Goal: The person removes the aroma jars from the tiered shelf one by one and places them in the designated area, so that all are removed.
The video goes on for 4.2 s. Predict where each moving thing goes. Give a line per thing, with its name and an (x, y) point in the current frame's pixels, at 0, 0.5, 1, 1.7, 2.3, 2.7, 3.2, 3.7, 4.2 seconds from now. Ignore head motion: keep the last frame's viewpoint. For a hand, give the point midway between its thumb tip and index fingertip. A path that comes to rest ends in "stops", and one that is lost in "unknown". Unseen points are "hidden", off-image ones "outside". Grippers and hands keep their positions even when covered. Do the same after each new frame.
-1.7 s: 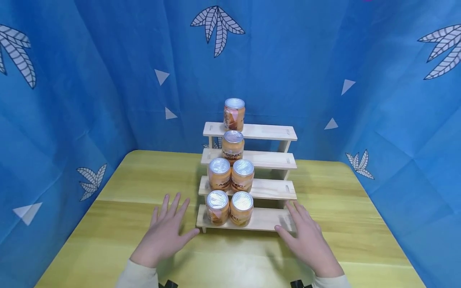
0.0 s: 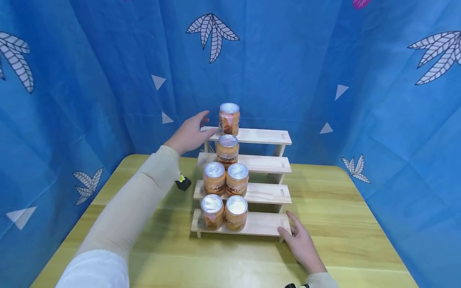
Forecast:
orange aroma jar with silver lid: (229, 118) (230, 118) (224, 118) (185, 127) (170, 147) (168, 168) (174, 190) (179, 199) (183, 201)
left hand: (216, 120) (232, 114) (227, 115) (189, 123) (173, 144) (172, 165) (178, 186) (183, 197) (187, 197)

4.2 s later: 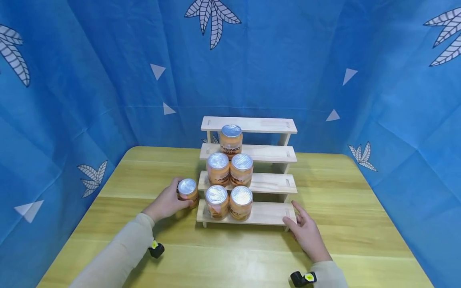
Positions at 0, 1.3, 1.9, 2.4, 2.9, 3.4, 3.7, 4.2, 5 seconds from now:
orange aroma jar with silver lid: (231, 140) (231, 140) (232, 139) (232, 139) (226, 135) (211, 131) (201, 132) (183, 148) (163, 181)
left hand: (192, 189) (222, 138) (235, 133) (236, 135) (229, 131) (214, 126) (204, 127) (185, 141) (169, 176)

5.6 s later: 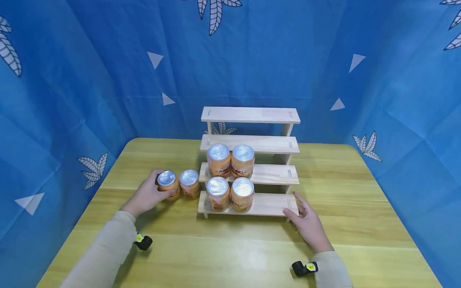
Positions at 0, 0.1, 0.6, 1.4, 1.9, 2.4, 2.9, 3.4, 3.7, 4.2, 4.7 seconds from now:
orange aroma jar with silver lid: (219, 160) (219, 160) (219, 160) (219, 160) (219, 160) (219, 161) (213, 162) (194, 160) (180, 163) (152, 165) (137, 172)
left hand: (173, 180) (174, 180) (176, 181) (191, 151) (218, 153) (223, 155) (218, 155) (200, 154) (187, 157) (158, 157) (143, 165)

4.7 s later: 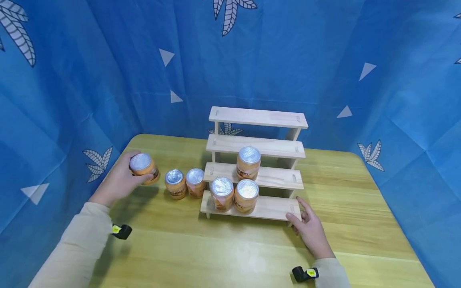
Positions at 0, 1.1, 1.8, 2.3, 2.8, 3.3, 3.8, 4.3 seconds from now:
orange aroma jar with silver lid: (145, 168) (154, 182) (161, 182) stops
orange aroma jar with silver lid: (249, 162) (249, 162) (249, 162) (249, 162) (249, 162) (248, 162) (247, 164) (234, 158)
left hand: (149, 162) (159, 178) (164, 169) (209, 160) (241, 160) (252, 156) (253, 159) (240, 154)

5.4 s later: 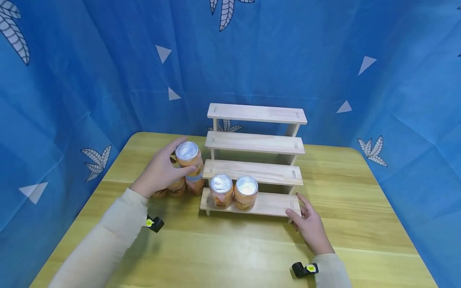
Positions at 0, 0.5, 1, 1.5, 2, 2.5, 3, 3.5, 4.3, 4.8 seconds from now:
orange aroma jar with silver lid: (189, 158) (184, 180) (190, 198) (190, 199) (195, 204) stops
orange aroma jar with silver lid: (222, 191) (222, 191) (222, 191) (222, 191) (222, 191) (222, 190) (222, 191) (219, 190) (189, 179) (158, 183)
left hand: (195, 152) (190, 174) (195, 193) (195, 196) (195, 188) (224, 183) (228, 186) (226, 185) (194, 173) (166, 177)

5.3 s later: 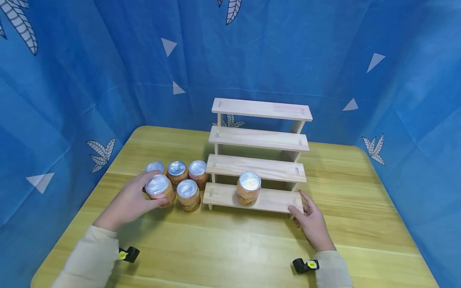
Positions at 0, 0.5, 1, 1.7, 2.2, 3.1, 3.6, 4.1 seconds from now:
orange aroma jar with silver lid: (160, 191) (170, 197) (171, 197) (178, 197) stops
orange aroma jar with silver lid: (249, 188) (249, 188) (249, 188) (249, 188) (248, 188) (242, 189) (215, 178) (181, 173)
left hand: (168, 184) (176, 192) (178, 189) (227, 181) (248, 183) (247, 184) (222, 173) (187, 168)

